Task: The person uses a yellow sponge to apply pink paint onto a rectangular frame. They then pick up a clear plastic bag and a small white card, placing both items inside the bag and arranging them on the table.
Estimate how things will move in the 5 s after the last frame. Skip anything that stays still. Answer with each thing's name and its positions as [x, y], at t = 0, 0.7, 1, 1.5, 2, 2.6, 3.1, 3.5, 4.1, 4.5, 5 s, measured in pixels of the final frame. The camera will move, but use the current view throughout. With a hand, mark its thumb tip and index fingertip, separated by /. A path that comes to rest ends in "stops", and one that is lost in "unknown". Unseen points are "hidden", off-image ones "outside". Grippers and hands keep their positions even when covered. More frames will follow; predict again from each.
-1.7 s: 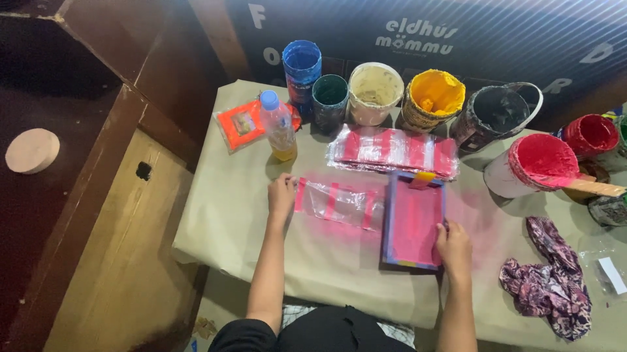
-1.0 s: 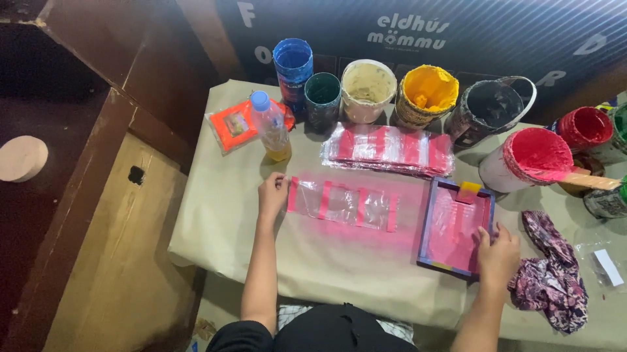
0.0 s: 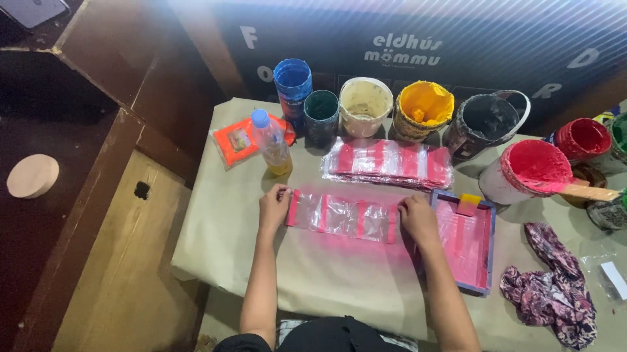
clear plastic bag with pink stripes: [343, 216] [371, 193] [387, 167] [393, 161] stops
left hand: [289, 192]/[289, 190] [306, 172]/[307, 171] [326, 147]/[325, 146] [336, 139]/[334, 138] [338, 140]/[334, 142] [336, 144]/[327, 145] [343, 161]/[337, 158] [356, 164]/[352, 161] [453, 205]/[450, 199] [533, 255]/[542, 244] [592, 255]/[592, 240]
right hand: [398, 208]/[402, 206] [430, 199]/[432, 197] [455, 167]/[458, 166] [456, 151]/[459, 151] [452, 152]/[458, 156] [458, 160]/[464, 156] [481, 202]/[483, 196] [565, 244]/[566, 243] [557, 253]/[566, 251] [562, 254]/[578, 251] [589, 241]/[610, 244]

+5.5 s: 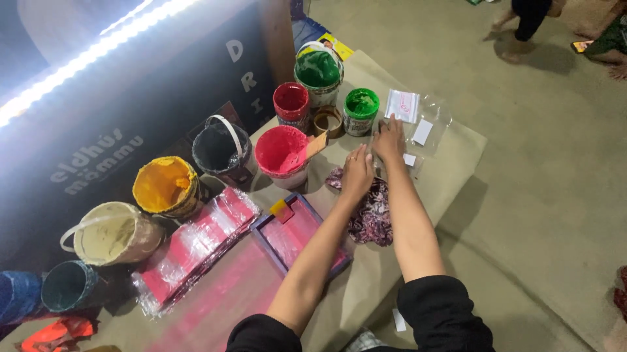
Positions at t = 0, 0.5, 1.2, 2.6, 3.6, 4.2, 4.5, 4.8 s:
stack of small clear plastic bags: [402, 106] [403, 107] [382, 162] [265, 219] outside outside outside [191, 346]
clear plastic wrapper: [412, 163] [412, 163] [406, 179] [269, 259] outside [174, 346] [305, 242] [339, 233]
small white label card: [409, 159] [409, 159] [405, 174] [305, 194] [212, 272] [274, 222] [305, 230] [305, 230]
left hand: [369, 155]/[365, 146] [360, 154]/[356, 145] [349, 168]/[351, 166] [256, 236]/[262, 219] outside outside outside/[174, 339] [168, 342]/[177, 326]
right hand: [375, 133]/[381, 122] [379, 133]/[385, 124] [353, 173]/[366, 157] [284, 233]/[284, 227] [229, 312]/[206, 302] [291, 228]/[286, 224] [372, 198]/[373, 202] [392, 174]/[392, 179]

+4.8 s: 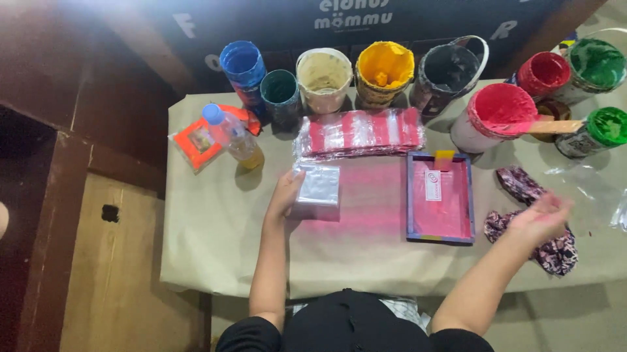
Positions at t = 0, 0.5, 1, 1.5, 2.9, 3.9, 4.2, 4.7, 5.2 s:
stack of small clear plastic bags: [317, 186] [322, 186] [322, 185] [323, 186] [336, 191] [335, 183] [337, 181] [320, 187] [325, 199]
small white label card: [433, 186] [434, 185] [437, 187] [551, 179] stops
left hand: [304, 171]/[311, 168] [309, 170]/[308, 165] [309, 170]/[309, 165] [309, 173]/[314, 172] [331, 198]/[328, 185] [330, 192]/[329, 193] [302, 183]/[304, 182] [299, 183]/[295, 177] [319, 201]/[314, 188]
right hand: [572, 202]/[565, 206] [438, 195]/[437, 172] [440, 191]/[442, 185] [581, 184]/[621, 190] [344, 182]/[347, 187] [342, 185]/[354, 158] [344, 183]/[362, 157] [331, 183]/[338, 180] [359, 151]/[362, 152]

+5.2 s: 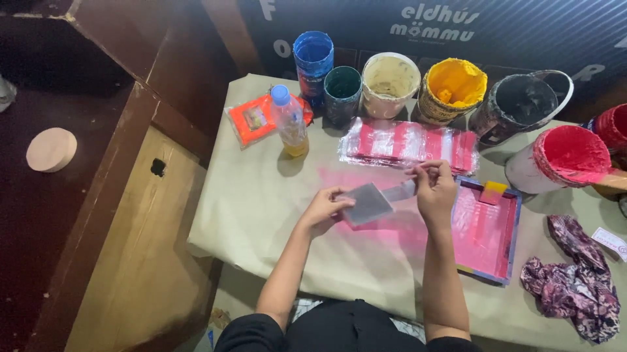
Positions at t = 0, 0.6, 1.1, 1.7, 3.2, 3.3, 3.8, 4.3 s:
stack of small clear plastic bags: [366, 204] [376, 204] [412, 208] [420, 204] [362, 228] [356, 225] [357, 234] [357, 234]
clear plastic bag with white label: [398, 192] [410, 196] [429, 199] [456, 205] [438, 211] [435, 212] [423, 207] [422, 199]
left hand: [357, 205]/[353, 192] [351, 206]/[347, 185] [394, 224]/[402, 177] [389, 195]/[391, 194] [366, 205]/[367, 205] [364, 204]/[365, 204] [385, 222]/[384, 198] [391, 213]/[384, 201]
right hand: [413, 165]/[417, 167] [431, 171]/[433, 170] [449, 176]/[455, 173] [509, 187]/[518, 184] [502, 202]/[498, 196] [500, 202]/[496, 194] [461, 194]/[464, 188] [455, 193]/[464, 190]

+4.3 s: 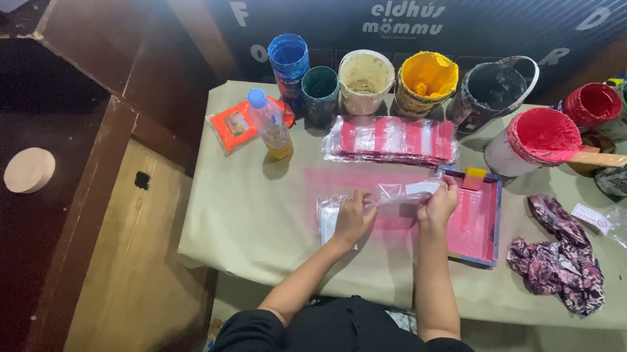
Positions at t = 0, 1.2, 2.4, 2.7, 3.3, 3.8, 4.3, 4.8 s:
clear plastic bag with white label: [407, 192] [409, 189] [361, 178] [358, 174] [380, 161] [373, 166] [370, 173] [369, 225]
left hand: [378, 208]/[370, 197] [382, 225]/[375, 205] [361, 182]/[361, 177] [359, 184]/[360, 181] [363, 188]/[365, 185] [358, 189]/[362, 187] [362, 196]/[361, 193] [363, 195]/[367, 186]
right hand: [438, 184]/[446, 180] [445, 181]/[449, 175] [360, 198]/[365, 197] [362, 201]/[366, 203] [364, 198]/[364, 194] [363, 193]/[361, 188] [359, 193]/[357, 193] [364, 193]/[366, 195]

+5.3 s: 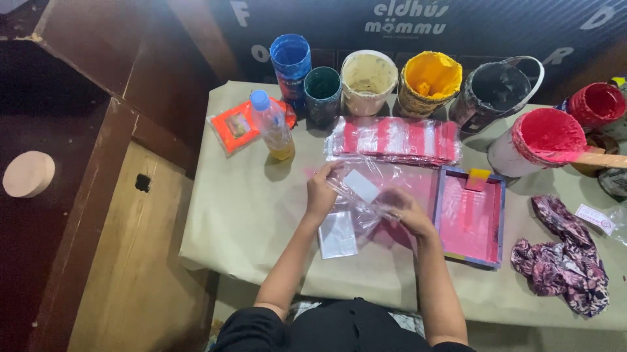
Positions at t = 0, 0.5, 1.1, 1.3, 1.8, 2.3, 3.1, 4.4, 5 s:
stack of small clear plastic bags: [337, 235] [337, 235] [337, 235] [337, 235] [337, 235] [337, 235] [337, 235] [343, 236] [321, 218]
clear plastic bag with white label: [362, 191] [370, 191] [380, 195] [377, 196] [378, 196] [403, 198] outside hidden hidden
small clear plastic bag: [367, 227] [367, 227] [367, 227] [367, 227] [367, 227] [367, 227] [367, 227] [361, 215] [347, 202]
left hand: [348, 173]/[345, 164] [351, 180]/[347, 162] [364, 175]/[361, 165] [360, 174]/[359, 168] [358, 179]/[364, 176] [375, 188]/[385, 185] [377, 186]/[390, 175] [338, 224]/[336, 213] [317, 205]/[316, 189]
right hand: [379, 213]/[378, 192] [436, 188]/[402, 179] [407, 198]/[408, 192] [402, 200]/[401, 194] [402, 200]/[401, 193] [434, 198]/[434, 189] [604, 249]/outside [358, 229]/[365, 192] [345, 219]/[345, 188]

